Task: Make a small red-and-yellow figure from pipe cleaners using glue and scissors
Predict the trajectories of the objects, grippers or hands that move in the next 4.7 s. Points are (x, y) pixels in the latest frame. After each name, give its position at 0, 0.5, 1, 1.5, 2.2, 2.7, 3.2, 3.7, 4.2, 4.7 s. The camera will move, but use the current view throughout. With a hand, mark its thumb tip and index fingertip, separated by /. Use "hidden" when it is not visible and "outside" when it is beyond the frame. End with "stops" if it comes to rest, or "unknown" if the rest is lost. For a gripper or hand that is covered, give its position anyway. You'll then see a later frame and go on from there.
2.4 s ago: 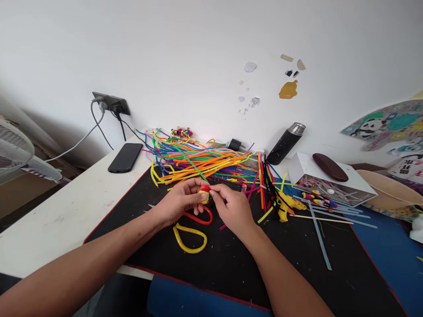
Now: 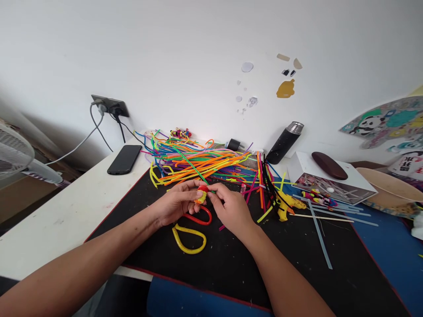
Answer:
red-and-yellow pipe cleaner figure: (202, 194) (204, 193) (203, 191) (198, 184) (201, 190) (202, 188) (203, 186) (204, 187) (204, 190) (204, 193)
left hand: (206, 194)/(205, 188) (208, 196)/(205, 187) (210, 196)/(204, 187) (204, 188)/(197, 180) (203, 184)/(199, 185) (201, 183)/(202, 182) (195, 173)/(197, 182) (201, 186)/(202, 182) (202, 187)/(203, 185) (200, 189)/(203, 189)
right hand: (210, 193)/(206, 191) (211, 193)/(206, 191) (208, 189)/(205, 191) (203, 192)/(199, 191) (202, 193)/(204, 200) (202, 192)/(204, 200) (204, 191)/(204, 198) (203, 192)/(205, 198) (202, 193)/(202, 199) (201, 197)/(203, 204)

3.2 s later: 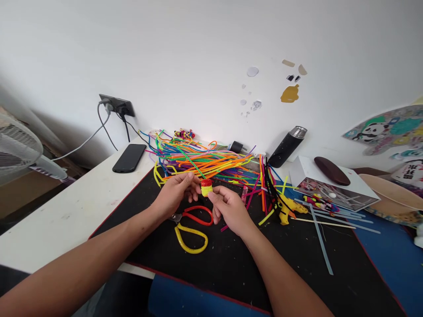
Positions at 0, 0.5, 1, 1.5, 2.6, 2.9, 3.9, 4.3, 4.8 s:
red-and-yellow pipe cleaner figure: (206, 187) (207, 188) (207, 191) (207, 194) (206, 196) (207, 195) (207, 198) (206, 198) (203, 199)
left hand: (199, 174)/(200, 182) (205, 187)/(205, 183) (205, 188)/(207, 186) (204, 190)/(206, 190) (207, 192)/(207, 193) (206, 190)/(208, 192) (203, 194)/(207, 194) (204, 193)/(208, 192) (198, 183)/(195, 190)
right hand: (208, 191)/(207, 199) (207, 193)/(208, 199) (205, 194)/(205, 200) (204, 198)/(206, 204) (203, 201)/(207, 209) (204, 200)/(205, 205) (203, 203)/(210, 210) (203, 202)/(211, 210) (201, 206)/(211, 213)

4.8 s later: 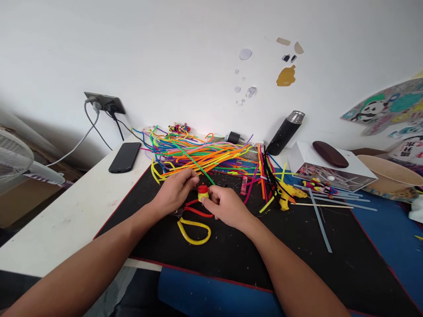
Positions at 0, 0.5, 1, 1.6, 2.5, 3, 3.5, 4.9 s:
red-and-yellow pipe cleaner figure: (203, 193) (204, 189) (206, 187) (203, 185) stops
left hand: (196, 177)/(194, 184) (203, 180)/(201, 181) (203, 178)/(204, 181) (207, 187)/(203, 180) (202, 180)/(201, 177) stops
right hand: (201, 200)/(212, 205) (202, 195)/(208, 202) (203, 193)/(206, 198) (205, 188)/(206, 196) (208, 184)/(208, 198) (206, 188)/(205, 198) stops

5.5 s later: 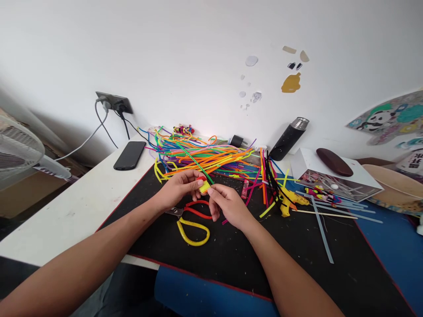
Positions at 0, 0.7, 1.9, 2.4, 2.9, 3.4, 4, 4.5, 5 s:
red-and-yellow pipe cleaner figure: (204, 186) (204, 186) (205, 185) (204, 186) (204, 186) (202, 189) (200, 191) (201, 189) (196, 178)
left hand: (207, 182)/(204, 181) (207, 183)/(204, 181) (204, 182)/(209, 179) (204, 184)/(207, 183) (203, 185)/(206, 182) (204, 182)/(208, 181) (205, 192)/(208, 188) (206, 190)/(207, 187) (199, 178)/(196, 172)
right hand: (207, 188)/(206, 199) (208, 190)/(207, 201) (206, 186)/(206, 199) (205, 187)/(207, 201) (209, 184)/(208, 199) (205, 187)/(205, 202) (201, 192)/(202, 199) (202, 192)/(201, 198) (219, 176)/(213, 185)

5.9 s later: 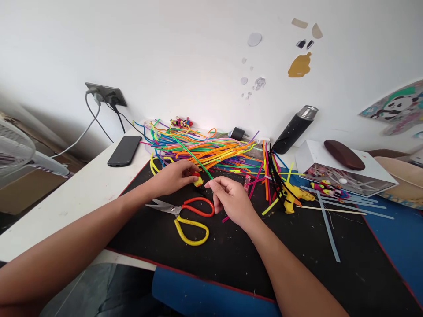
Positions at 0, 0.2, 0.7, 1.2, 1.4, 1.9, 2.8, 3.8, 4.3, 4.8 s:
short black pipe cleaner piece: (200, 191) (200, 191) (204, 186) (209, 181) (206, 183) (206, 183) (205, 187) (203, 184) (201, 182) (202, 186)
left hand: (199, 178)/(198, 175) (197, 181)/(199, 182) (197, 190)/(195, 194) (208, 183)/(203, 184) (206, 182)/(202, 184) (201, 183)/(197, 186) (203, 187)/(202, 184) (201, 179)/(199, 181) (205, 184)/(200, 185) (204, 187)/(200, 189)
right hand: (209, 181)/(207, 190) (209, 181)/(207, 189) (210, 181)/(206, 189) (212, 179)/(210, 185) (209, 181)/(208, 187) (212, 180)/(213, 190) (207, 183)/(210, 195) (206, 184)/(206, 188) (206, 187)/(206, 192) (206, 191)/(206, 196)

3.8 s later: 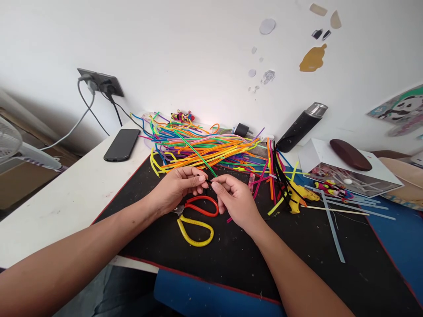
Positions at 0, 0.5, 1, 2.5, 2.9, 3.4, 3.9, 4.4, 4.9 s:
short black pipe cleaner piece: (209, 182) (207, 181) (208, 185) (210, 189) (209, 186) (210, 191) (212, 191) (213, 186) (211, 192)
left hand: (208, 178)/(204, 179) (213, 182)/(206, 184) (211, 185)/(207, 188) (215, 191)/(205, 197) (210, 188)/(202, 193) (213, 194)/(205, 197) (217, 196)/(207, 201) (212, 188)/(214, 185) (207, 192)/(212, 196)
right hand: (212, 183)/(212, 187) (212, 185)/(212, 190) (212, 190)/(211, 195) (214, 190)/(215, 194) (214, 188)/(212, 190) (214, 193)/(214, 196) (214, 195)/(218, 199) (216, 191)/(218, 195) (211, 196)/(213, 198)

